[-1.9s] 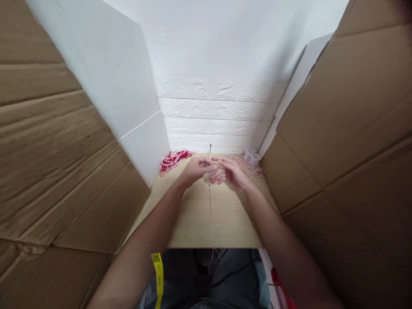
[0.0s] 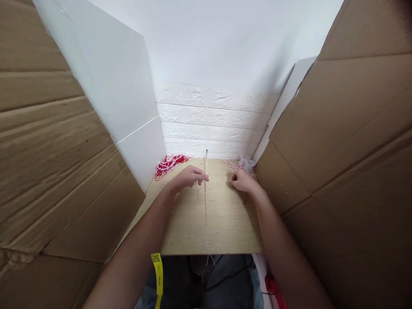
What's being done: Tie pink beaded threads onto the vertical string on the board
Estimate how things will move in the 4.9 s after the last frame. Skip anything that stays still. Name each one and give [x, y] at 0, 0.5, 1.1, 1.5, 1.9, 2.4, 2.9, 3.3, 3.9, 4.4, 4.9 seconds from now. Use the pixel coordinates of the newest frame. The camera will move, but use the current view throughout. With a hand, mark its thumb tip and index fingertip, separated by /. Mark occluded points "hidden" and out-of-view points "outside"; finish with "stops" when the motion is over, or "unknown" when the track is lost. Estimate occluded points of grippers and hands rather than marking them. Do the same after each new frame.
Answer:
thin pink beaded thread: [217, 183] [213, 192] [210, 200] [207, 200] [208, 201] [205, 193] [207, 197] [208, 198] [204, 191] [208, 197] [205, 192]
left hand: [208, 178]/[207, 184] [208, 179]/[207, 183] [205, 196]/[205, 194] [204, 201]/[206, 197] [206, 204]/[206, 201] [198, 177]/[195, 178] [204, 192]/[203, 190] [206, 198]/[205, 196] [191, 181]/[191, 181] [204, 198]/[204, 195] [195, 184]/[196, 184]
right hand: [232, 184]/[231, 186] [225, 196]/[225, 190] [219, 207]/[218, 206] [215, 204]/[213, 205] [212, 203]/[210, 203] [214, 204]/[213, 205] stops

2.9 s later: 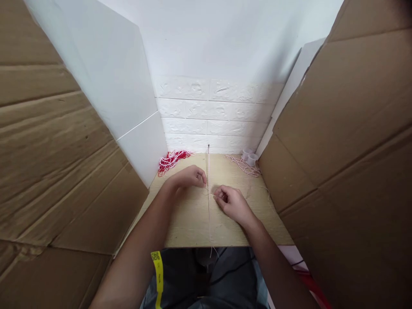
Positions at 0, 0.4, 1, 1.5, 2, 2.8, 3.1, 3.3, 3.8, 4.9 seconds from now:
left hand: [206, 187]/[206, 185] [208, 192]/[207, 191] [193, 176]/[194, 176] [206, 192]/[207, 189] [198, 179]/[198, 179] [202, 180]/[195, 179] [199, 178]/[194, 176] [205, 182]/[203, 178] [200, 190]/[201, 187] [197, 184]/[199, 183]
right hand: [218, 198]/[216, 200] [218, 198]/[216, 199] [219, 198]/[216, 200] [218, 198]/[216, 200] [219, 197]/[215, 199] [223, 195]/[217, 192] [222, 195]/[219, 193] [221, 194]/[218, 194] [221, 192]/[220, 193] [226, 193]/[225, 189]

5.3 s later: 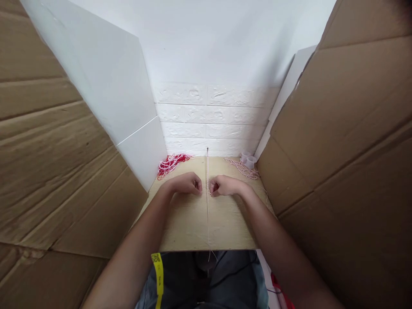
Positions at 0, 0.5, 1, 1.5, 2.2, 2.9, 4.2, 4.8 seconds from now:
right hand: [216, 195]/[213, 195] [213, 196]/[212, 195] [213, 197]/[213, 193] [214, 196]/[213, 194] [216, 194]/[214, 194] [216, 192]/[214, 193] [217, 190]/[212, 187] [209, 177]/[209, 179]

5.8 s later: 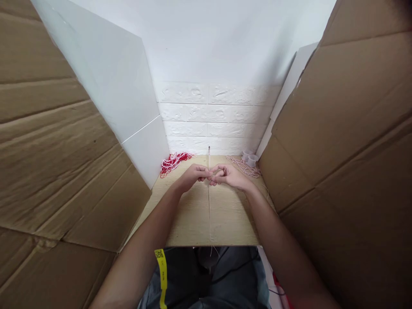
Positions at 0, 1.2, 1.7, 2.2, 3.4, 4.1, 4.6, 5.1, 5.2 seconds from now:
thin pink beaded thread: [210, 181] [219, 176] [231, 174] [220, 182] stops
left hand: [212, 176]/[207, 182] [207, 176]/[199, 180] [209, 179]/[202, 186] [207, 191]/[205, 192] [218, 190]/[225, 181] [210, 178]/[221, 175] [212, 174]/[220, 173] stops
right hand: [211, 179]/[210, 176] [234, 163]/[237, 167] [267, 148]/[256, 162] [226, 166]/[233, 171] [219, 171]/[220, 168] [221, 170]/[219, 169] [221, 175]/[215, 167] [222, 169]/[220, 165] [217, 172]/[212, 169]

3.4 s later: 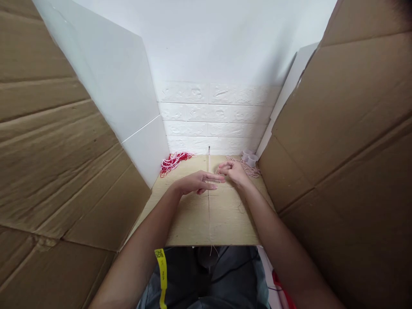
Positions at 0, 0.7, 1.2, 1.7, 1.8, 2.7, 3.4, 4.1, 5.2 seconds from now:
thin pink beaded thread: [218, 179] [220, 179] [219, 179] [220, 178] [219, 179] [215, 183] [213, 190] [210, 192] [209, 187]
left hand: [218, 189]/[225, 181] [210, 178]/[221, 175] [212, 174]/[219, 173] [210, 172]/[218, 175] [210, 171]/[217, 174] [211, 179]/[216, 184] [207, 187]/[205, 190] [207, 196]/[209, 195] [202, 182]/[203, 181]
right hand: [219, 171]/[219, 168] [220, 170]/[219, 169] [221, 175]/[215, 167] [222, 169]/[220, 165] [217, 172]/[212, 168] [215, 183]/[212, 182] [222, 199]/[222, 199] [214, 194]/[216, 193] [217, 194]/[215, 193]

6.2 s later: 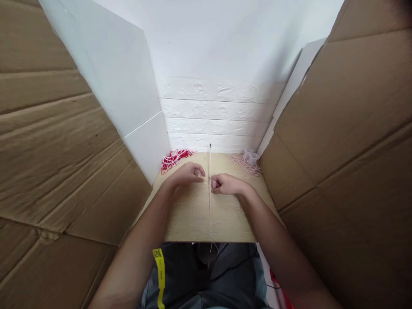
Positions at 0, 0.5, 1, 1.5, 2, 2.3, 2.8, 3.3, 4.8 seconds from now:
left hand: [203, 181]/[204, 178] [199, 179]/[199, 180] [183, 172]/[182, 172] [202, 177]/[200, 176] [200, 179]/[197, 178] [204, 183]/[203, 181] [205, 189]/[206, 187] [206, 190]/[207, 189] [208, 187]/[206, 190]
right hand: [216, 192]/[215, 190] [216, 192]/[215, 189] [216, 192]/[215, 189] [214, 193]/[213, 186] [221, 180]/[226, 185] [210, 173]/[213, 182] [215, 187]/[215, 188] [216, 192]/[215, 191] [215, 189]/[214, 190]

